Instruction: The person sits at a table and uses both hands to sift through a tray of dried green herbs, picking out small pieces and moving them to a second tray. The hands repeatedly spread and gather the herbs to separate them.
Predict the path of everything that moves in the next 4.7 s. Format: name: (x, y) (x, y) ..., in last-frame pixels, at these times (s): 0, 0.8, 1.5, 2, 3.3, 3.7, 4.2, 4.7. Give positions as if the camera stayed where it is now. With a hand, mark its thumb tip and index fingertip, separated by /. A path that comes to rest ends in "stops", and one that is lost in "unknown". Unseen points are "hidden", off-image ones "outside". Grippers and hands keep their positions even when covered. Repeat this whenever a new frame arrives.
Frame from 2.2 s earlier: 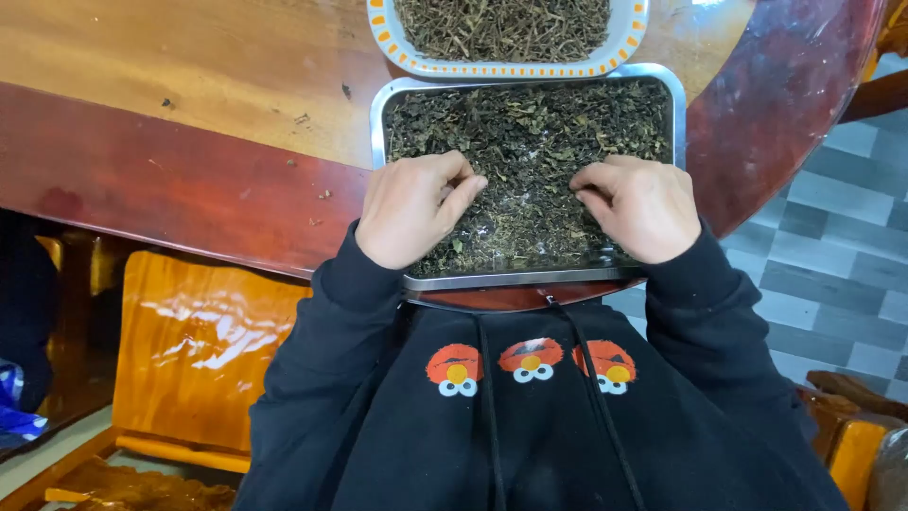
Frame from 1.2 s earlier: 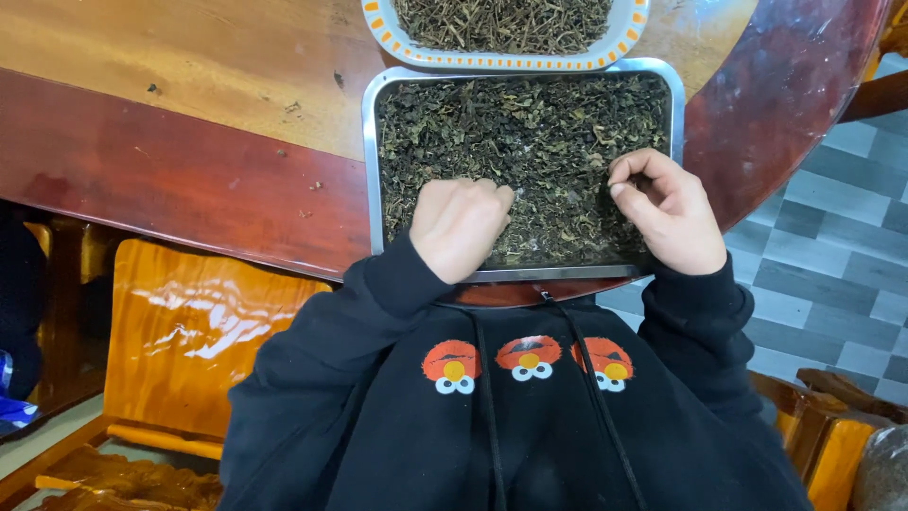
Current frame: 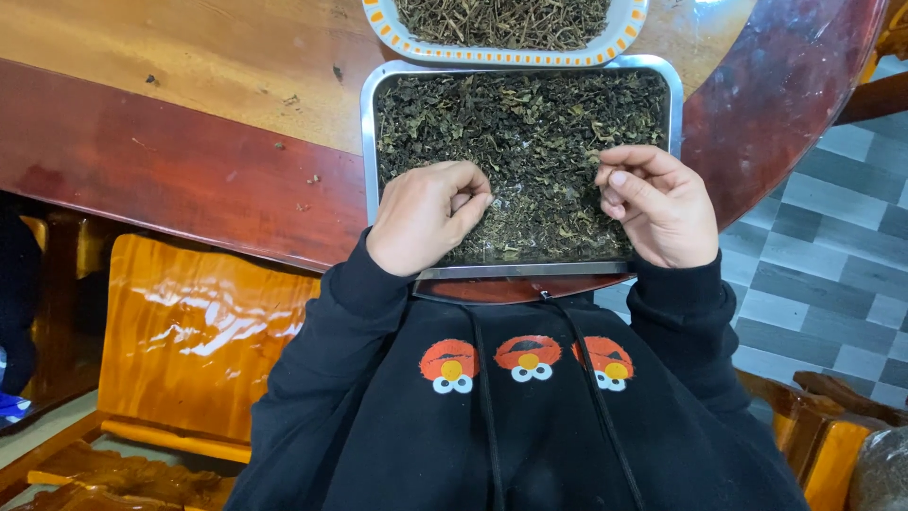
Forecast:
left hand: (482, 197)/(480, 200) (450, 177)/(452, 213) (439, 172)/(469, 191) (497, 232)/(486, 224) (450, 201)/(451, 198) (453, 193)/(453, 204) (476, 195)/(479, 208) (456, 182)/(464, 205)
right hand: (611, 176)/(606, 155) (521, 213)/(509, 201) (558, 195)/(556, 192) (610, 178)/(606, 173) (512, 208)/(508, 205) (571, 167)/(559, 173) (574, 170)/(564, 177) (563, 190)/(568, 185)

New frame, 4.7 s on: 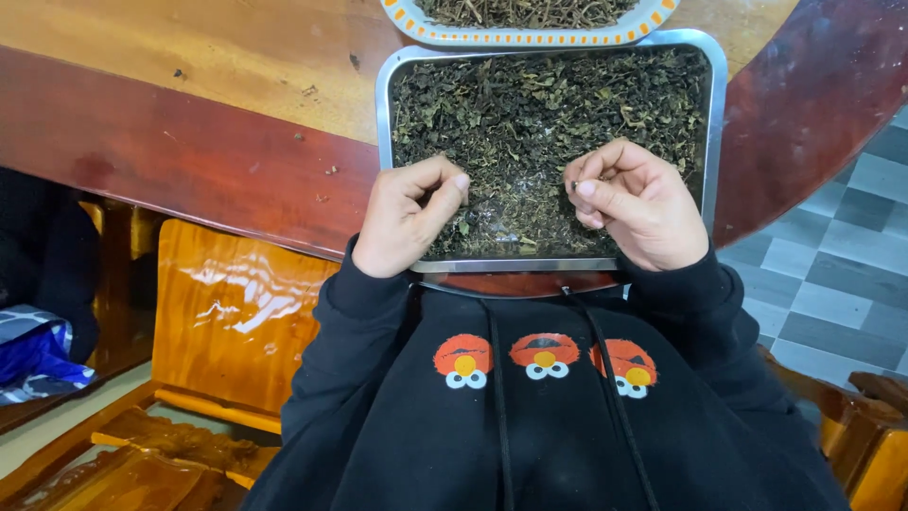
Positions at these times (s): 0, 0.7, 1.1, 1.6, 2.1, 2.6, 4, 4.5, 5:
left hand: (464, 178)/(472, 202) (501, 184)/(508, 166) (428, 165)/(434, 160) (487, 201)/(495, 195) (480, 193)/(489, 190) (486, 189)/(489, 197) (444, 172)/(453, 168) (422, 214)/(427, 211) (524, 191)/(536, 162)
right hand: (578, 185)/(583, 179) (586, 177)/(580, 163) (590, 178)/(585, 165) (596, 179)/(596, 165) (601, 171)/(602, 159) (589, 179)/(587, 163) (546, 184)/(541, 187) (591, 177)/(577, 169) (592, 179)/(579, 178)

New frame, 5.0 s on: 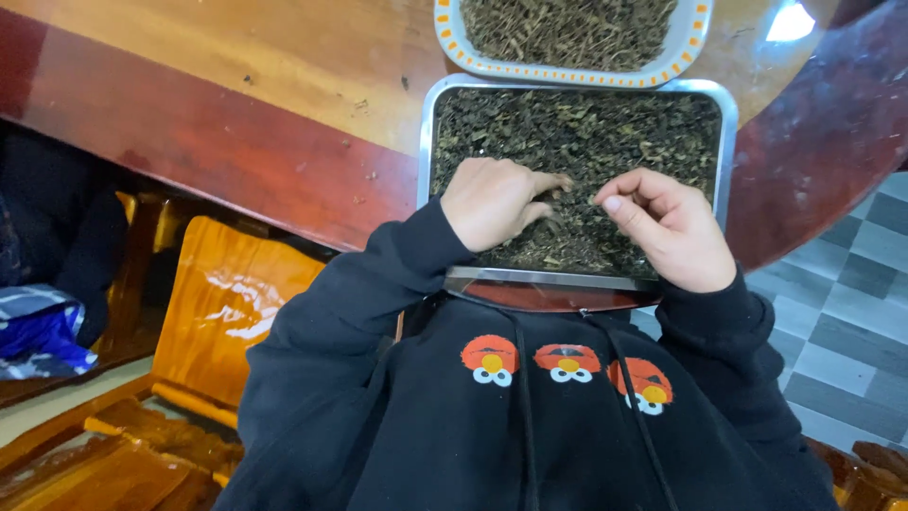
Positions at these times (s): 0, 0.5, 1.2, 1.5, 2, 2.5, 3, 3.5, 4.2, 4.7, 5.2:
left hand: (545, 206)/(558, 182) (432, 196)/(424, 204) (506, 182)/(499, 197) (555, 174)/(567, 163) (522, 218)/(525, 213) (526, 223)/(524, 222) (487, 195)/(493, 195) (492, 191)/(495, 200) (432, 145)/(435, 148) (463, 114)/(448, 119) (461, 151)/(461, 129)
right hand: (610, 197)/(597, 196) (608, 196)/(594, 195) (617, 207)/(601, 208) (630, 207)/(618, 205) (630, 203)/(617, 204) (599, 187)/(592, 183) (608, 188)/(607, 181) (555, 195)/(560, 195) (672, 164)/(665, 161) (664, 179)/(653, 179) (659, 184)/(648, 182)

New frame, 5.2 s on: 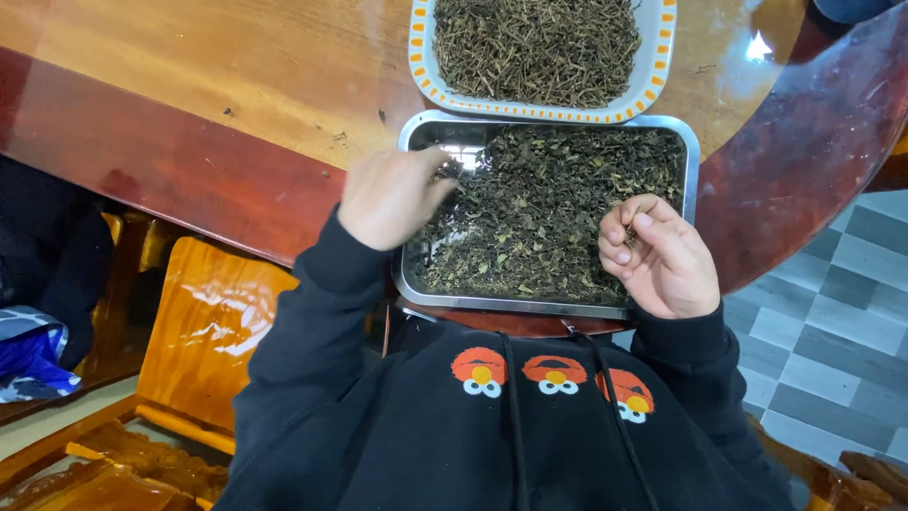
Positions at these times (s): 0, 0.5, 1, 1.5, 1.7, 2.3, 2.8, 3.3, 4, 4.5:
left hand: (443, 183)/(445, 162) (494, 203)/(508, 187) (523, 183)/(518, 185) (477, 201)/(484, 197) (513, 219)/(526, 218) (496, 190)/(499, 182) (455, 217)/(465, 212) (448, 219)/(449, 219) (380, 193)/(388, 200) (444, 216)/(450, 210)
right hand: (635, 220)/(625, 218) (633, 227)/(622, 222) (628, 229)/(617, 225) (619, 233)/(610, 224) (622, 231)/(614, 225) (639, 233)/(627, 229) (625, 235)/(615, 228) (590, 243)/(588, 235) (564, 249)/(561, 240) (605, 230)/(603, 224)

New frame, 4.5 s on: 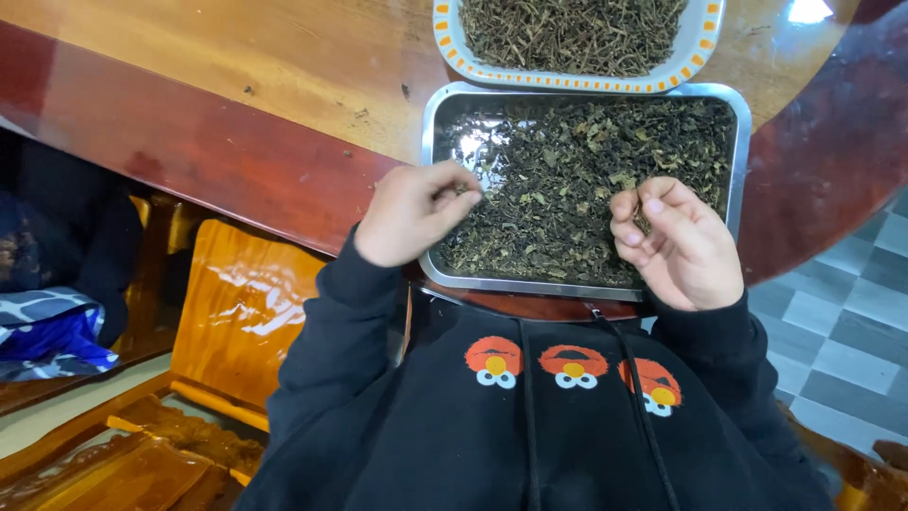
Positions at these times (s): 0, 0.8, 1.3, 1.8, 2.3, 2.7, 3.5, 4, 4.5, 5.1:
steel tray of dried green leaves: (583, 192) (583, 192) (583, 192) (583, 192) (583, 192) (583, 192) (583, 192) (583, 192) (583, 192) (563, 194)
left hand: (471, 195)/(478, 188) (470, 189)/(469, 192) (483, 183)/(487, 183) (506, 197)/(517, 195) (474, 177)/(485, 191) (465, 182)/(472, 195) outside outside (642, 19)/outside (517, 222)/(517, 171)
right hand: (646, 207)/(644, 201) (639, 215)/(639, 206) (639, 214)/(638, 205) (637, 215)/(628, 199) (566, 228)/(557, 227) (577, 224)/(577, 224) unknown

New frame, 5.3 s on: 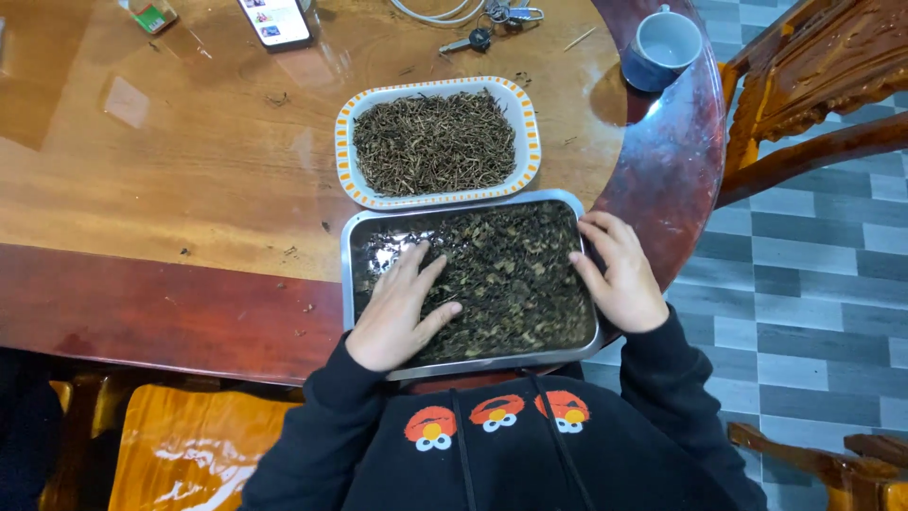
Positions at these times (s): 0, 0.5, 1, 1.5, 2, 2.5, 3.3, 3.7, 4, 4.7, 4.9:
steel tray of dried green leaves: (472, 284) (468, 284) (477, 280) (477, 280) (477, 280) (477, 280) (477, 280) (477, 280) (477, 280) (486, 295) (486, 297)
left hand: (459, 306)/(443, 259) (460, 277)/(438, 236) (471, 277)/(436, 223) (488, 298)/(454, 217) (477, 295)/(457, 225) (440, 297)/(444, 255) (442, 295)/(444, 271) (409, 291)/(436, 254) (358, 281)/(346, 242) (371, 305)/(350, 263) (370, 309)/(353, 267)
right hand: (571, 253)/(577, 223) (534, 267)/(535, 226) (512, 276)/(506, 221) (509, 267)/(504, 210) (474, 285)/(454, 231) (495, 300)/(471, 269) (482, 337)/(461, 312) (471, 340)/(452, 326) (475, 341)/(455, 325) (481, 344)/(462, 326) (496, 338)/(477, 317)

